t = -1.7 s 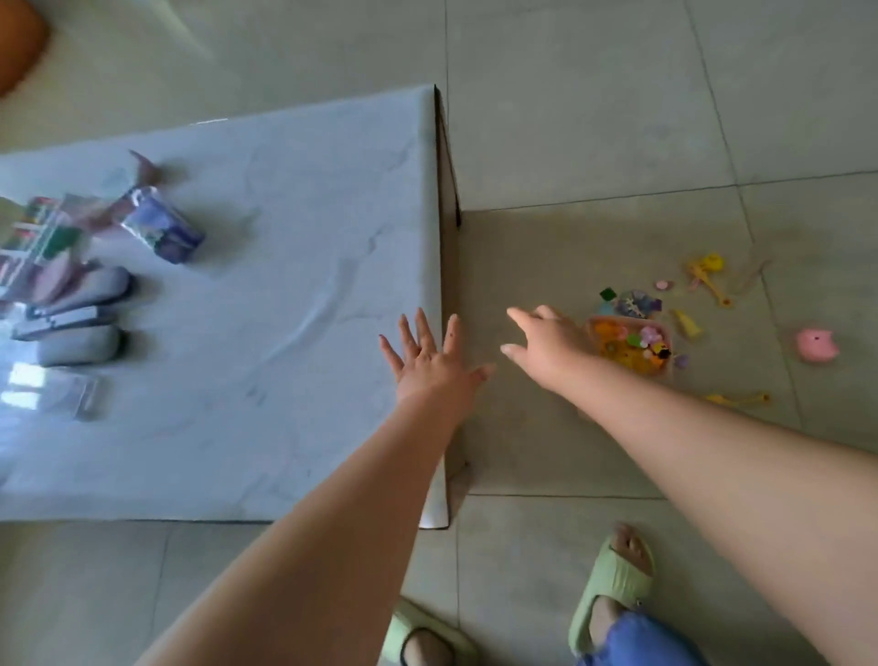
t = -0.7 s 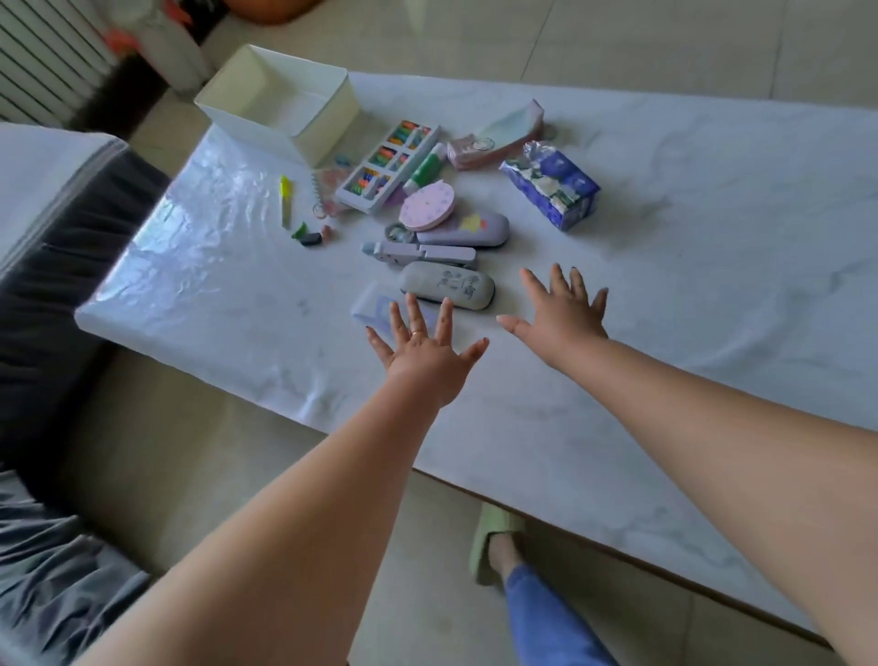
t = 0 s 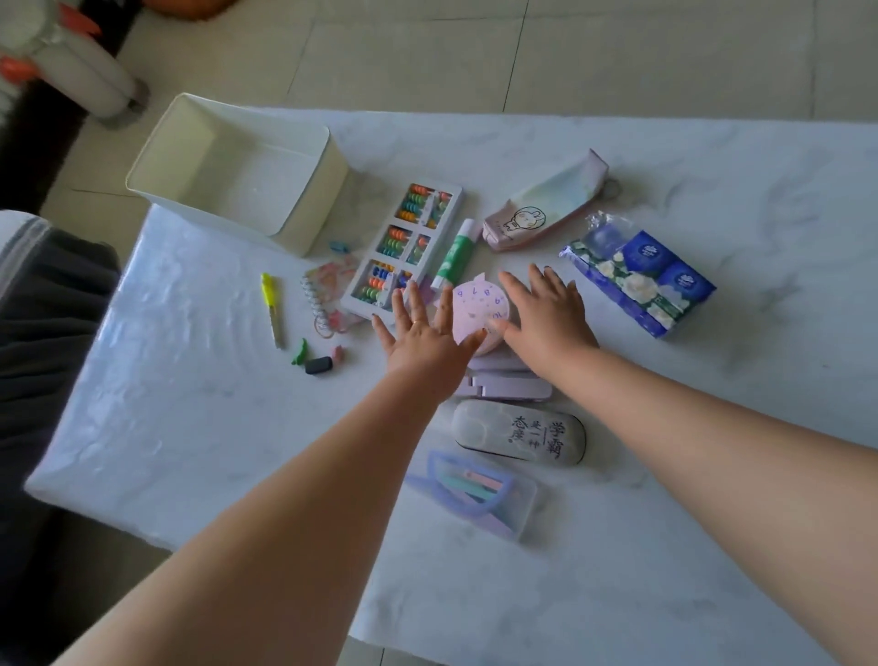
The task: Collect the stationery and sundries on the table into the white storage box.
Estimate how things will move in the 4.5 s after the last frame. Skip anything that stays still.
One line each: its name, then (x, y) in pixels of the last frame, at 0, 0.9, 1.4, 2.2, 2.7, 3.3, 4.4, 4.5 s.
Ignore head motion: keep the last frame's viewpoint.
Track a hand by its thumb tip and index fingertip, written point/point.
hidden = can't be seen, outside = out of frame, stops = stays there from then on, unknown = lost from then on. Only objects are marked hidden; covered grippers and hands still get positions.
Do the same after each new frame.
white storage box: (236, 174) (236, 174) (232, 186) (203, 264) (100, 234) stops
white abacus with colored beads: (405, 247) (405, 247) (401, 246) (356, 197) (206, 216) (206, 252) (183, 251) (183, 251)
yellow pen: (272, 308) (272, 308) (272, 308) (272, 308) hidden hidden hidden (273, 278)
left hand: (479, 325)/(445, 280) (296, 239)/(272, 176) (280, 230)/(266, 241) (290, 190)/(298, 191) (180, 194)/(208, 222) (193, 246)/(189, 232) (272, 305)/(285, 272) (276, 317)/(283, 268)
right hand: (495, 312)/(505, 265) (389, 251)/(442, 233) (384, 264)/(450, 239) (363, 211)/(392, 191) (226, 229)/(234, 217) (230, 270)/(242, 248) (333, 287)/(375, 266) (327, 293)/(375, 268)

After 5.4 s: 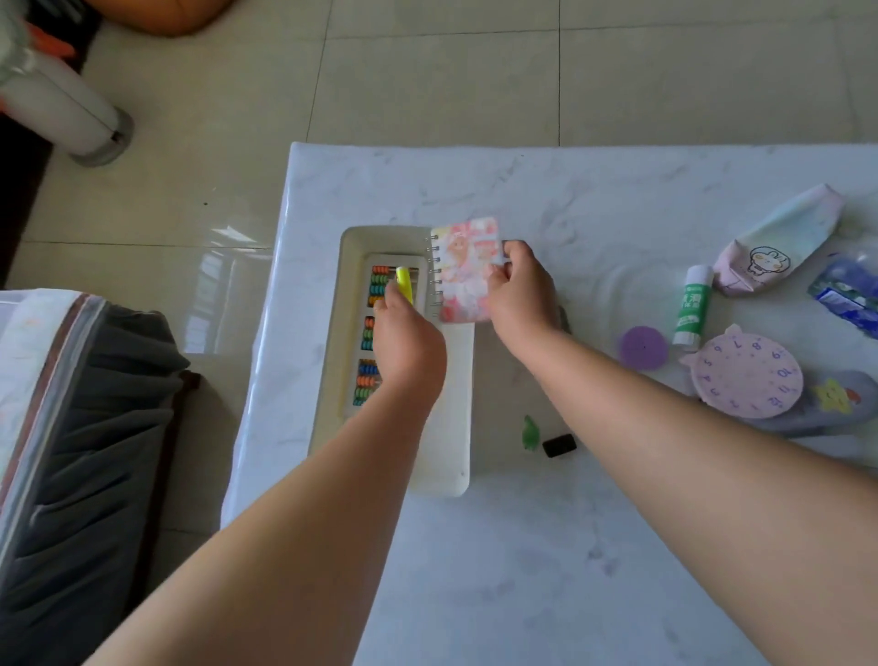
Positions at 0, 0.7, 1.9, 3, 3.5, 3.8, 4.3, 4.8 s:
yellow pen: (405, 286) (356, 304) (368, 337) stops
small pink spiral notebook: (468, 271) (378, 287) (377, 295) stops
pink scissors: (549, 370) (549, 370) (560, 338) (401, 305) stops
small blue eraser: (536, 304) (536, 304) (536, 304) (536, 304) (536, 304) (522, 308) (495, 314) (465, 321)
purple round disc: (642, 347) (642, 347) (642, 347) (642, 347) (642, 347) (633, 352) (620, 360) (540, 322)
left hand: (400, 325)/(389, 282) (362, 345)/(366, 317) (535, 343)/(536, 344) (370, 305)/(369, 283) (510, 299)/(520, 269) (531, 312)/(544, 288) (536, 343)/(541, 338) (470, 319)/(474, 315)
right hand: (497, 264)/(496, 251) (414, 290)/(413, 281) (568, 342)/(578, 337) (443, 292)/(426, 278) (584, 308)/(570, 291) (630, 332)/(622, 310) (652, 361)/(645, 334) (557, 312)/(555, 305)

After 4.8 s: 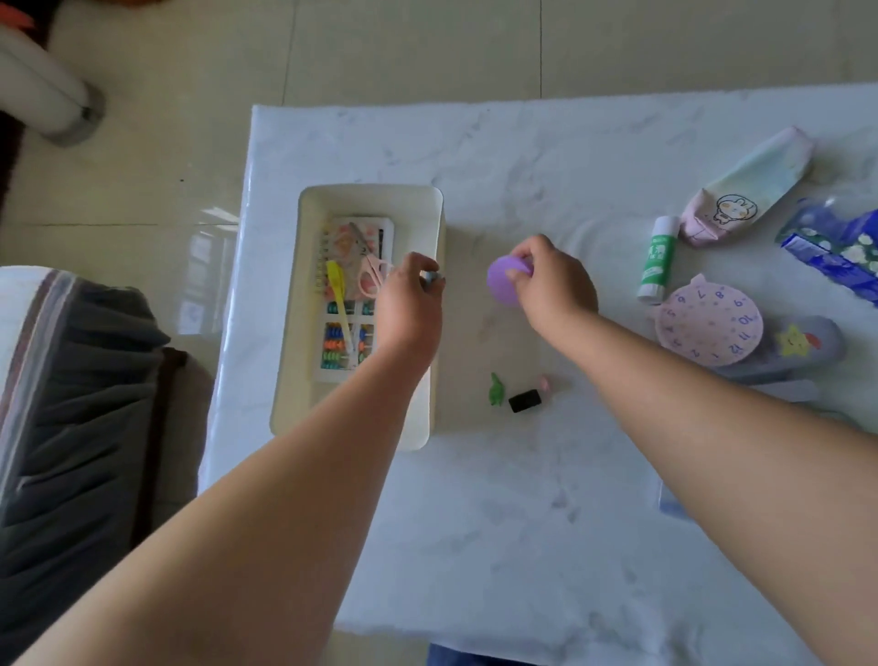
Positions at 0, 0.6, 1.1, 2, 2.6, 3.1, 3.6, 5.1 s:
purple round disc: (508, 279) (362, 320) stops
black eraser: (524, 401) (524, 401) (524, 401) (506, 391) (422, 406) (348, 419) stops
clear tape roll: (662, 367) (662, 367) (662, 367) (662, 367) (662, 367) (662, 367) (640, 362) hidden
left hand: (433, 275)/(437, 271) (313, 330)/(320, 291) (479, 356)/(488, 324) (467, 401)/(471, 379) (339, 392)/(334, 363) (531, 380)/(521, 353) (531, 390)/(529, 376) (374, 359)/(372, 322)
right hand: (521, 265)/(520, 259) (406, 292)/(379, 267) (540, 349)/(515, 335) (508, 391)/(515, 385) (435, 369)/(440, 341) (599, 382)/(592, 354) (650, 380)/(643, 354) (463, 366)/(463, 329)

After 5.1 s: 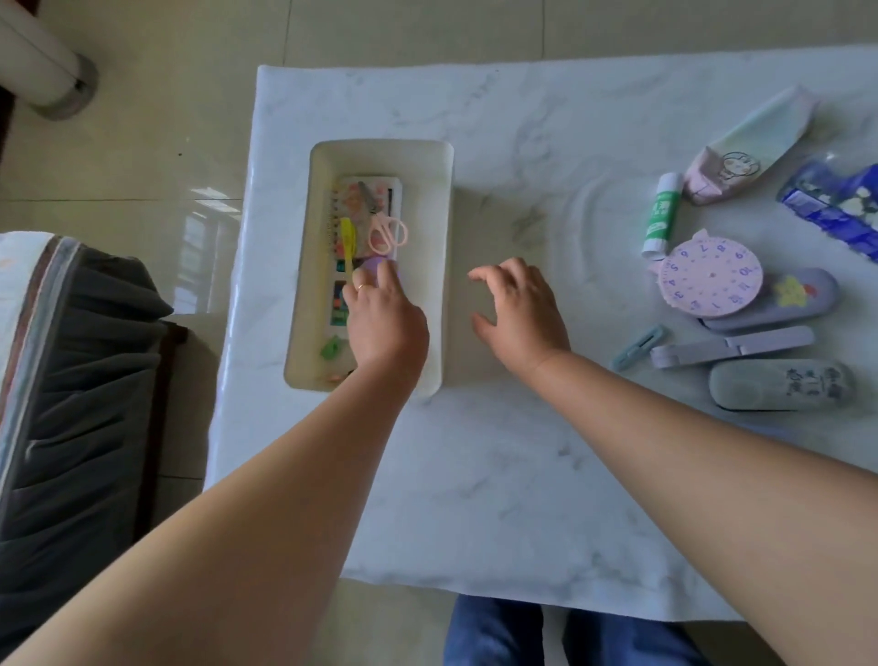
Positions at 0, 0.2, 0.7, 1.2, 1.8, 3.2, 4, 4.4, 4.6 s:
pastel pencil pouch: (749, 146) (749, 146) (749, 146) (760, 141) (680, 171) (438, 230) stops
green and white glue stick: (661, 216) (661, 216) (661, 216) (661, 216) (661, 216) (661, 216) (607, 212) (505, 191) (415, 211)
pink toy clock: (709, 276) (709, 276) (709, 276) (709, 276) (709, 276) (709, 276) (676, 283) (634, 247) (531, 212)
left hand: (390, 307)/(387, 272) (477, 285)/(486, 239) (683, 287)/(640, 267) (659, 273)/(627, 256) (674, 179)/(655, 204) (524, 189)/(526, 152) (610, 237)/(590, 225) (517, 221)/(495, 212) (431, 241)/(407, 235)
right hand: (477, 315)/(476, 279) (569, 294)/(567, 258) (735, 272)/(743, 241) (714, 208)/(735, 169) (689, 224)/(699, 223) (603, 228)/(589, 196) (680, 242)/(689, 236) (640, 203)/(639, 196) (545, 153)/(544, 147)

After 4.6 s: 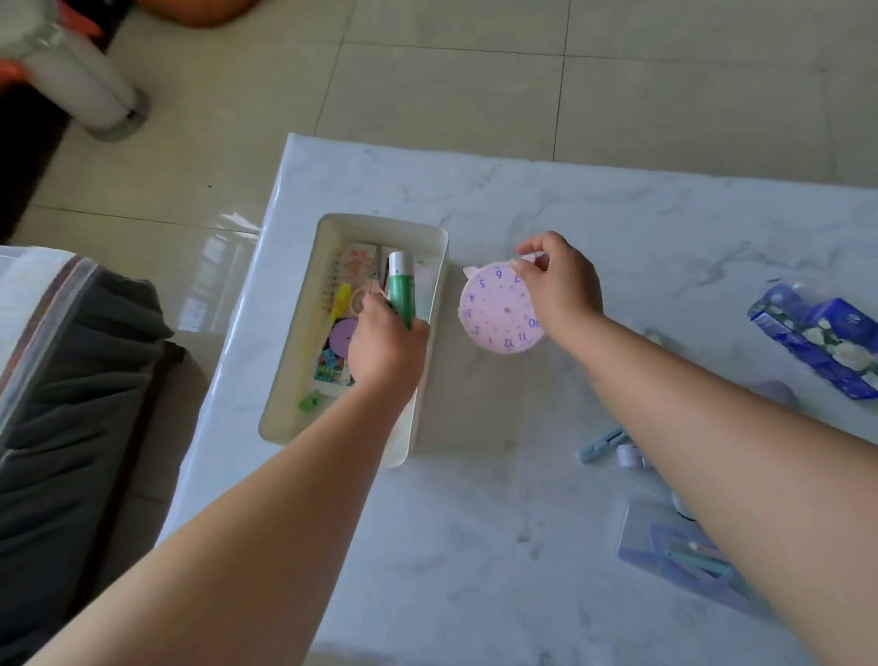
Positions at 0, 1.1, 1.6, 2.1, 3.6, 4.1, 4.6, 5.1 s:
green and white glue stick: (401, 290) (341, 287) stops
pink toy clock: (503, 308) (388, 291) stops
small white pencil sharpener: (652, 339) (652, 339) (652, 339) (652, 359) (343, 338) (351, 338) stops
blue tissue pack: (819, 336) (819, 336) (819, 336) (818, 339) (373, 270) (374, 260) stops
left hand: (409, 321)/(388, 313) (441, 289)/(439, 255) (624, 369)/(620, 314) (634, 365)/(637, 335) (309, 341)/(317, 321) (300, 351)/(314, 331) (359, 335)/(364, 317) (564, 414)/(555, 379)
right hand: (521, 257)/(521, 251) (490, 292)/(484, 257) (697, 359)/(688, 322) (793, 344)/(796, 296) (366, 302)/(362, 225) (376, 272)/(353, 221) (399, 311)/(394, 252) (614, 399)/(620, 349)

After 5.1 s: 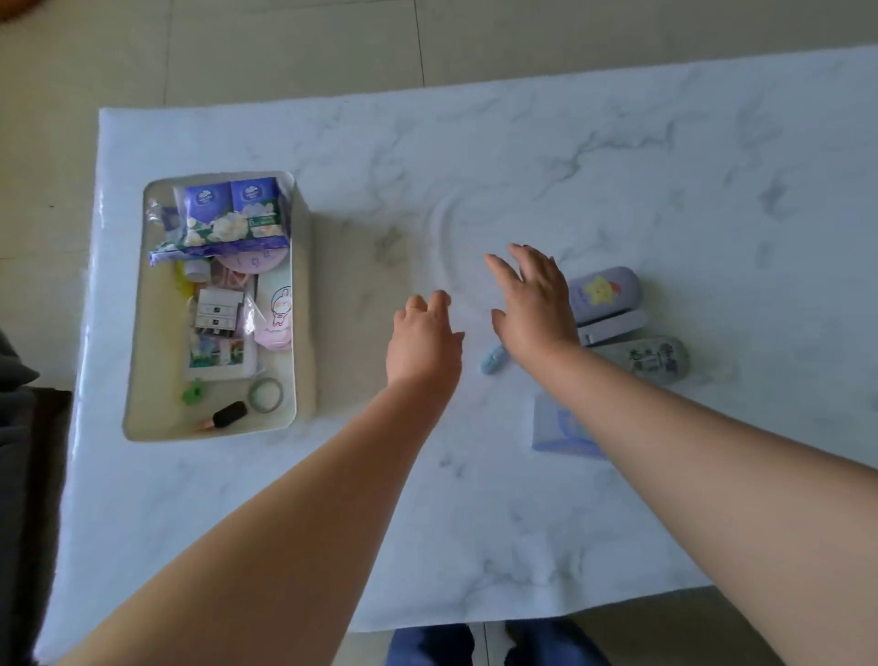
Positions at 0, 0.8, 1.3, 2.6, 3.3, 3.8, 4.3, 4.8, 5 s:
lilac folding lamp: hidden (544, 346) (336, 305) (217, 286) stops
light blue utility knife: (494, 360) (494, 360) (494, 360) hidden (519, 331) (516, 346) (432, 325) (252, 369) (237, 393)
gray glasses case: (642, 361) (642, 361) (642, 361) (642, 361) (637, 367) (626, 368) (510, 337) (270, 304) (214, 317)
left hand: (456, 327)/(442, 297) (520, 352)/(517, 345) (277, 327)/(280, 300) (421, 357)/(424, 308) (524, 362)/(509, 334) (493, 362)/(497, 345) (407, 350)/(408, 324) (197, 380)/(222, 348) (183, 399)/(208, 370)
right hand: (502, 302)/(496, 252) (558, 361)/(560, 327) (353, 319)/(359, 301) (478, 346)/(459, 304) (614, 388)/(608, 333) (603, 421)/(615, 340) (528, 355)/(512, 310) (302, 329)/(284, 272) (247, 336)/(222, 277)

